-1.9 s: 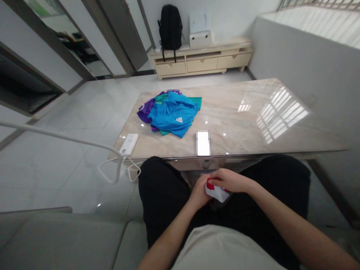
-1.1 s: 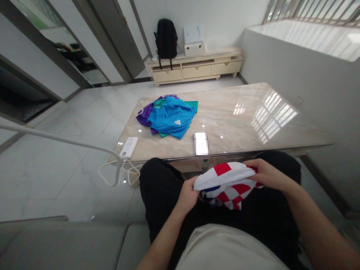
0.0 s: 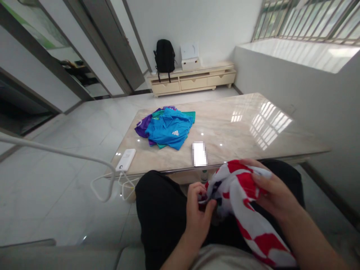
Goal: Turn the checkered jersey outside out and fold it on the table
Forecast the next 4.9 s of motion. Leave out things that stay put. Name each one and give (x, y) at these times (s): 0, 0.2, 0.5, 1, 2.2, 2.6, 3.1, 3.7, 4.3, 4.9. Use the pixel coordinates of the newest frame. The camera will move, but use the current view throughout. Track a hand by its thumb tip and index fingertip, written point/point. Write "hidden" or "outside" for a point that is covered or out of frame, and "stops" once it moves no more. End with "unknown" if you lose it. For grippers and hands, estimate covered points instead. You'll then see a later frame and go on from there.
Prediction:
red and white checkered jersey: (239, 197) (226, 201) (236, 186) (215, 200) (215, 192) (217, 195) (219, 191) (233, 188) (230, 201) (223, 195)
left hand: (211, 197)/(207, 193) (232, 221)/(218, 190) (209, 198)/(211, 193) (195, 195)/(200, 190) (143, 196)/(149, 187) (137, 194)/(140, 190) (141, 199)/(152, 192) (148, 194)/(154, 196) (238, 215)/(233, 210) (192, 202)/(197, 203)
right hand: (250, 177)/(239, 165) (231, 189)/(224, 174) (252, 182)/(246, 170) (223, 210)/(215, 189) (268, 170)/(273, 166) (285, 177)/(283, 172) (280, 169)/(286, 162) (292, 174)/(291, 172) (241, 212)/(236, 215) (257, 169)/(255, 166)

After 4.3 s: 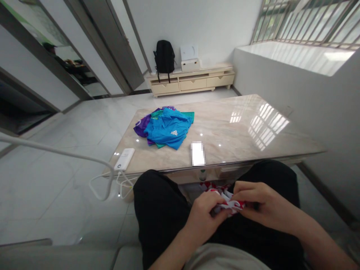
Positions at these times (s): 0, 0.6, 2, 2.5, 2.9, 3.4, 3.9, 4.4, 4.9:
red and white checkered jersey: (226, 200) (220, 194) (215, 190) (215, 188) (215, 188) (214, 189) (215, 202) (213, 220) (214, 219)
left hand: (234, 213)/(229, 208) (190, 201)/(195, 202) (152, 194)/(156, 190) (152, 191)/(154, 189) (160, 192)/(159, 191) (154, 187)/(156, 186) (187, 193)/(184, 188) (208, 208)/(205, 184) (209, 211)/(209, 187)
right hand: (236, 209)/(231, 212) (252, 168)/(250, 165) (281, 161)/(290, 156) (284, 164)/(290, 158) (285, 162)/(289, 158) (285, 163)/(290, 160) (241, 191)/(240, 187) (210, 208)/(206, 196) (210, 203)/(213, 200)

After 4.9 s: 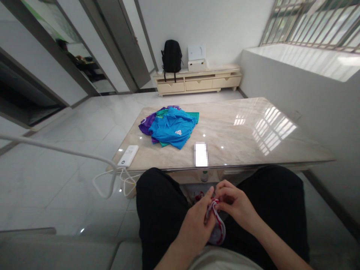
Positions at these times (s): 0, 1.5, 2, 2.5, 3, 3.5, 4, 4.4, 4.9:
red and white checkered jersey: (216, 222) (244, 219) (236, 153) hidden (259, 139) (258, 157) (255, 137) (253, 140) (250, 143)
left hand: (211, 213)/(212, 189) (194, 228)/(207, 220) (209, 81)/(219, 76) unknown
right hand: (213, 205)/(215, 203) (301, 236)/(292, 226) (309, 66)/(312, 72) unknown

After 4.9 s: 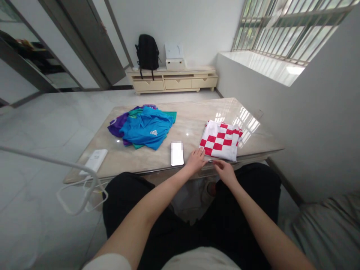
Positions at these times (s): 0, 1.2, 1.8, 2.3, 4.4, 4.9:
red and white checkered jersey: (221, 140) (198, 123) (201, 128) stops
blue jersey: (146, 127) (146, 127) (146, 127) (150, 126) (206, 113) (180, 129)
left hand: (208, 161)/(205, 151) (205, 193)/(203, 191) (166, 145)/(167, 143) (152, 129)/(150, 126) (182, 114)/(191, 119) unknown
right hand: (215, 166)/(212, 162) (207, 129)/(212, 125) (207, 127)/(209, 119) (200, 134)/(202, 128) unknown

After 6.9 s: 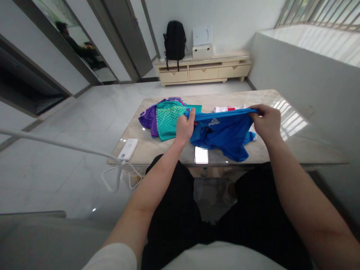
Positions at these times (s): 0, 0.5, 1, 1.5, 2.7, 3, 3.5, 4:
blue jersey: (224, 132) (237, 169) outside (235, 224) (221, 204) (221, 206) (219, 208) (218, 207)

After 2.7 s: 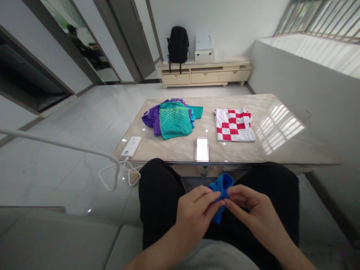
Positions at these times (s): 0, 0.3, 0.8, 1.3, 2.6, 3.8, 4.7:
left hand: (222, 203)/(223, 197) (220, 202)/(223, 194) (224, 207)/(224, 195) (213, 194)/(220, 191) (215, 195)/(217, 198) (215, 199)/(217, 201) (214, 198)/(216, 201)
right hand: (221, 206)/(223, 199) (222, 204)/(223, 199) (221, 202)/(226, 199) (224, 201)/(217, 182) (209, 152)/(206, 149) (209, 153)/(205, 150) (209, 152)/(206, 152)

